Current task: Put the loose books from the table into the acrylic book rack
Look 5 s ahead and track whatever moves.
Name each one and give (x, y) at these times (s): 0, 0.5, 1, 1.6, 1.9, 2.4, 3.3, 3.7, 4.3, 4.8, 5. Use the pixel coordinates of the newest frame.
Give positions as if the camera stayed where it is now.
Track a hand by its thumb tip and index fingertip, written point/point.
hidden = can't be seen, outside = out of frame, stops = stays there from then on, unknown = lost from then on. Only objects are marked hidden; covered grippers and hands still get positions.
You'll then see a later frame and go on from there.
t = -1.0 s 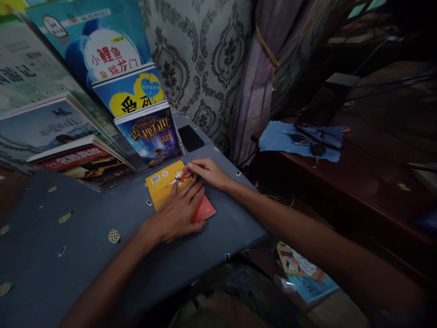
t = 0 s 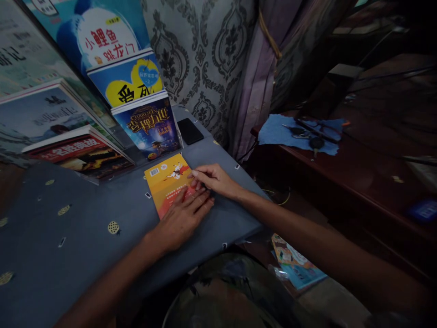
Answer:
orange and yellow paperback book: (176, 193) (176, 193) (176, 193) (176, 193) (176, 193) (179, 191) (157, 180) (166, 183) (171, 193) stops
left hand: (200, 212)/(214, 200) (198, 231)/(207, 208) (194, 240)/(199, 214) (177, 253)/(176, 225) (171, 245)/(173, 219) (156, 187)/(154, 176) (137, 177)/(131, 162) (148, 204)/(158, 190) (151, 192)/(156, 182) (151, 183)/(153, 172) (151, 182)/(153, 172)
right hand: (190, 173)/(188, 180) (208, 216)/(195, 198) (203, 240)/(195, 207) (205, 235)/(193, 209) (202, 224)/(189, 204) (175, 173)/(172, 166) (172, 168)/(165, 164) (180, 181)/(170, 176) (179, 185)/(165, 187) (156, 185)/(151, 173) (162, 179)/(159, 169)

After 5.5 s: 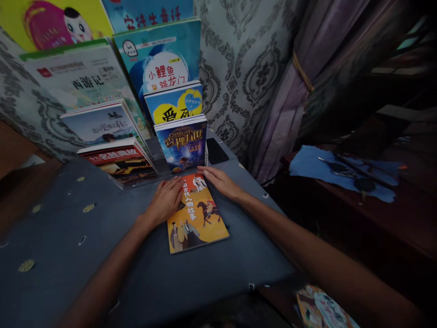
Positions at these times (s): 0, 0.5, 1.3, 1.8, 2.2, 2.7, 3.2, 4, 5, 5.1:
left hand: (181, 192)/(186, 182) (190, 187)/(195, 178) (194, 186)/(198, 176) (197, 186)/(203, 177) (199, 187)/(204, 179) (200, 191)/(207, 183) (203, 197)/(210, 190) (203, 201)/(210, 193) (210, 224)/(219, 214) (211, 230)/(220, 218)
right hand: (202, 171)/(194, 168) (202, 169)/(194, 168) (202, 195)/(193, 180) (205, 202)/(196, 185) (207, 206)/(197, 189) (209, 211)/(198, 194) (214, 220)/(202, 202) (221, 240)/(206, 215) (232, 256)/(215, 233) (234, 257)/(216, 235)

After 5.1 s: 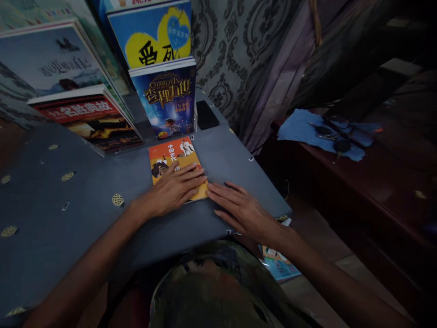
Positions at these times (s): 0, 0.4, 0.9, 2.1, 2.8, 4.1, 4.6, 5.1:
orange and yellow paperback book: (178, 171) (178, 171) (178, 171) (178, 171) (178, 171) (170, 175) (141, 172) (66, 163)
left hand: (198, 189)/(207, 179) (203, 209)/(207, 189) (204, 217)/(203, 195) (174, 231)/(171, 205) (168, 195)/(162, 176) (146, 173)/(144, 164) (118, 172)/(119, 160) (68, 173)/(63, 165)
right hand: (217, 210)/(202, 193) (219, 209)/(202, 193) (212, 212)/(198, 193) (208, 216)/(194, 197) (190, 171)/(184, 163) (181, 162)/(185, 142) (155, 153)/(154, 145) (108, 165)/(93, 150)

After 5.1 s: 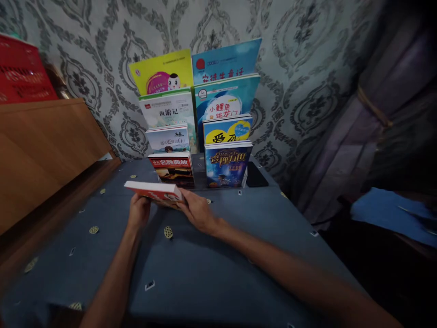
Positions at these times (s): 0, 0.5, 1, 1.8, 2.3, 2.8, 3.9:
orange and yellow paperback book: (158, 194) (158, 182) (165, 164) (173, 166) (173, 168) stops
left hand: (149, 199)/(149, 192) (153, 188)/(154, 181) (157, 169)/(157, 161) (162, 173)/(159, 164) (162, 171)/(153, 158) (161, 162)/(159, 147) (160, 163)/(153, 151)
right hand: (178, 201)/(172, 188) (178, 186)/(171, 173) (185, 164)/(179, 153) (190, 167)/(187, 162) (191, 170)/(191, 163) (191, 169)/(190, 159) (193, 171)/(191, 169)

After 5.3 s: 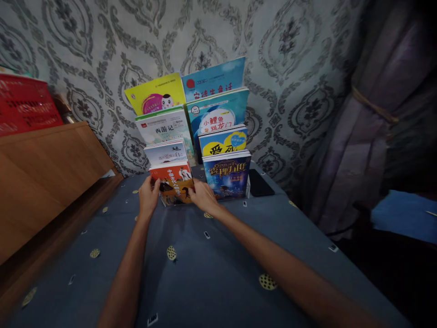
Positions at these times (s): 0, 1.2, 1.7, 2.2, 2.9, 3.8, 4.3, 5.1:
left hand: (159, 179)/(159, 177) (160, 174)/(153, 165) (161, 169)/(156, 162) (160, 170)/(155, 162) (160, 186)/(159, 179) stops
right hand: (190, 188)/(190, 183) (186, 177)/(185, 160) (184, 178)/(182, 160) (185, 178)/(183, 160) (188, 188)/(187, 173) (191, 193)/(192, 188) stops

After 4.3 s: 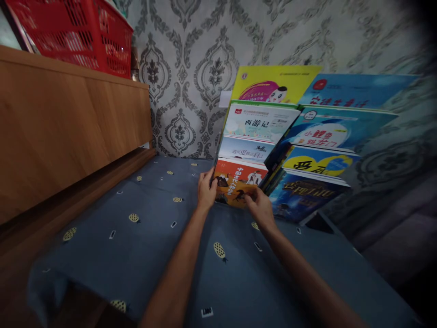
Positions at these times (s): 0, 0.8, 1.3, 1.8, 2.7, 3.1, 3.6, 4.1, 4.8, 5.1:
left hand: (214, 180)/(215, 166) (214, 180)/(215, 167) (214, 181)/(217, 169) (214, 179)/(216, 169) (222, 172)/(219, 161) (223, 174)/(220, 162) (221, 174)/(219, 167) (219, 175)/(218, 167) (221, 176)/(220, 161) (222, 177)/(222, 161)
right hand: (244, 194)/(244, 190) (246, 195)/(243, 189) (246, 200)/(246, 196) (247, 201)/(246, 194) (262, 198)/(252, 190) (257, 203)/(249, 198) (251, 204)/(247, 206) (251, 206)/(246, 207) (264, 187)/(262, 170) (263, 187)/(258, 172)

